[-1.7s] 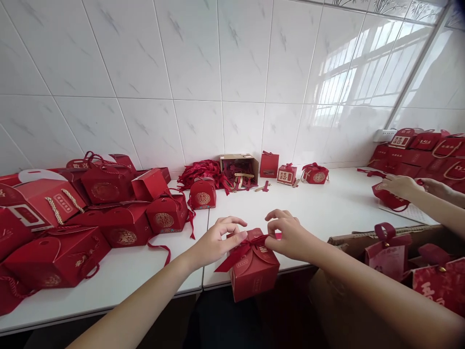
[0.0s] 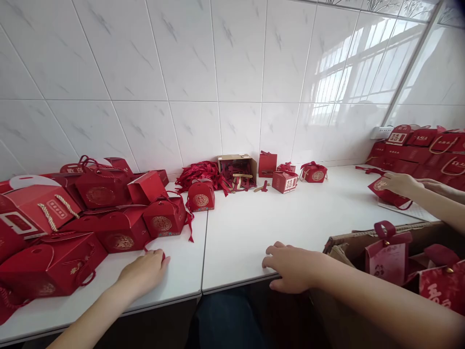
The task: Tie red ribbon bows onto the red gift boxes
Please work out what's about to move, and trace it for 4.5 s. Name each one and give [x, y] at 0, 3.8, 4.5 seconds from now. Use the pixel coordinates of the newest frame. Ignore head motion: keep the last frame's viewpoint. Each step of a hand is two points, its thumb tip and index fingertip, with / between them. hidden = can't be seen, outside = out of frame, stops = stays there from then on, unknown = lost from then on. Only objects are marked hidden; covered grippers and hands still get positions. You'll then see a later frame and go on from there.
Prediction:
red gift box with gold emblem and cord handle: [165, 217] hidden [246, 259]
red satin ribbon: [163, 255] [288, 254] [280, 268]
right hand: [273, 289]/[266, 273] [276, 207]/[272, 198] [264, 219]/[261, 212]

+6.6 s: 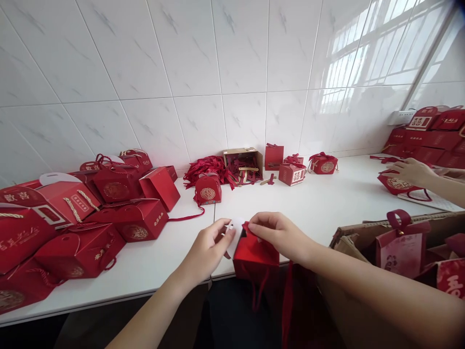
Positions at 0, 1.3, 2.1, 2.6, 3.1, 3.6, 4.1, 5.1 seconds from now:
red gift box with gold emblem and cord handle: [255, 255] [260, 254] [245, 244] [246, 244] [247, 243] [247, 243] [244, 245] [234, 255]
red satin ribbon: [288, 286] [220, 230] [243, 225] [245, 225] [247, 223] [246, 223] [242, 218] [235, 216]
left hand: [236, 228]/[239, 227] [188, 239]/[188, 239] [229, 226]/[225, 234] [235, 221]/[222, 235] [222, 223]/[221, 231] [218, 237]/[221, 231] [199, 193]/[205, 190] [211, 146]/[222, 158]
right hand: [249, 226]/[252, 237] [250, 253]/[257, 211] [254, 231]/[261, 224] [258, 219]/[266, 233] [271, 217]/[273, 223] [274, 239]/[262, 217] [277, 182]/[274, 184] [254, 146]/[250, 157]

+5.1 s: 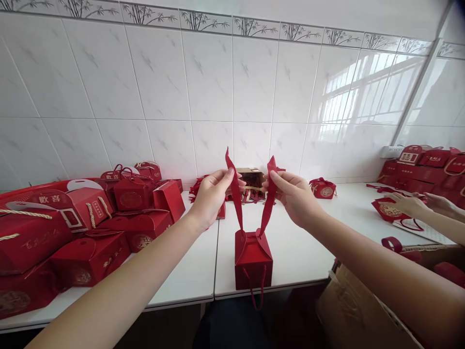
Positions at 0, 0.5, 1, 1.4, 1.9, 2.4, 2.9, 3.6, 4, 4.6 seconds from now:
red gift box with gold emblem and cord handle: [253, 261] [252, 260] [254, 261] [254, 259] [255, 257] [255, 260] [261, 273] [260, 279] [261, 281] [258, 277]
red satin ribbon: [251, 229] [252, 193] [254, 204] [251, 243] [254, 243] [249, 247] [256, 243] [254, 252] [252, 252] [251, 257]
left hand: [236, 170]/[242, 179] [249, 195]/[249, 190] [237, 199]/[236, 189] [192, 239]/[198, 235] [246, 239]/[237, 243] [241, 254]/[240, 262] [252, 243]/[263, 241] [257, 253]/[260, 253] [260, 257]/[260, 253] [248, 249]/[236, 257]
right hand: [269, 172]/[265, 180] [257, 189]/[252, 196] [276, 204]/[275, 211] [313, 239]/[311, 243] [263, 237]/[262, 223] [280, 235]/[288, 247] [254, 241]/[258, 248] [260, 254]/[265, 253] [262, 255]/[261, 256] [281, 256]/[289, 257]

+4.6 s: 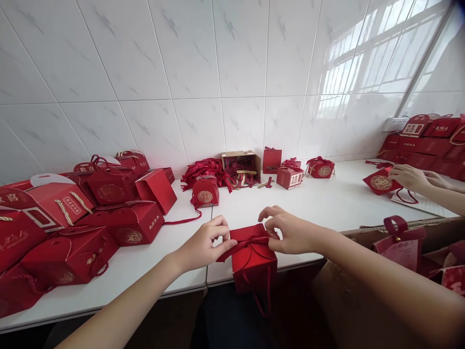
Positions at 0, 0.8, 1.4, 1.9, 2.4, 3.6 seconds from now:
red gift box with gold emblem and cord handle: [254, 261] [250, 261] [275, 175] stops
red satin ribbon: [246, 241] [244, 242] [275, 168] stops
red satin ribbon: [185, 220] [185, 220] [185, 220] [185, 220] [185, 220] [183, 203]
left hand: [238, 239]/[225, 248] [223, 228]/[225, 229] [201, 230]/[201, 222] [191, 214]/[187, 209] [196, 197]/[194, 189] [192, 212]/[188, 207]
right hand: [273, 244]/[282, 245] [257, 285]/[238, 233] [272, 272]/[259, 249] [243, 215]/[242, 208] [226, 190]/[227, 184] [238, 211]/[235, 210]

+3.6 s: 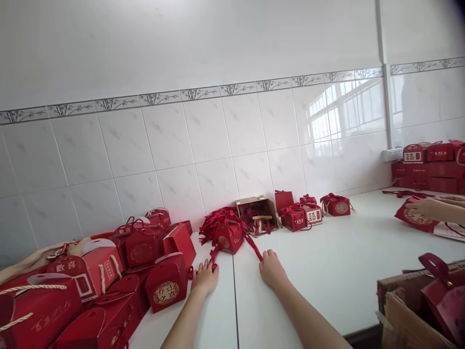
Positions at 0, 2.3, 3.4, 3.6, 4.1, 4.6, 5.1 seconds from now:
red gift box with gold emblem and cord handle: [230, 237] [234, 236] [240, 246] stops
red satin ribbon: [254, 247] [310, 233] [267, 236] [267, 237] [266, 239] [268, 241] [258, 235]
left hand: [217, 267]/[212, 261] [239, 228]/[228, 226] [238, 237]/[234, 232] [239, 240]/[240, 235] [243, 235]/[247, 235] [243, 227]/[244, 230] [240, 228]/[236, 227]
right hand: [265, 261]/[261, 261] [266, 197]/[265, 203] [249, 206]/[254, 216] [246, 219]/[252, 227] [246, 228]/[252, 234] [245, 227]/[246, 228] [242, 209]/[243, 212]

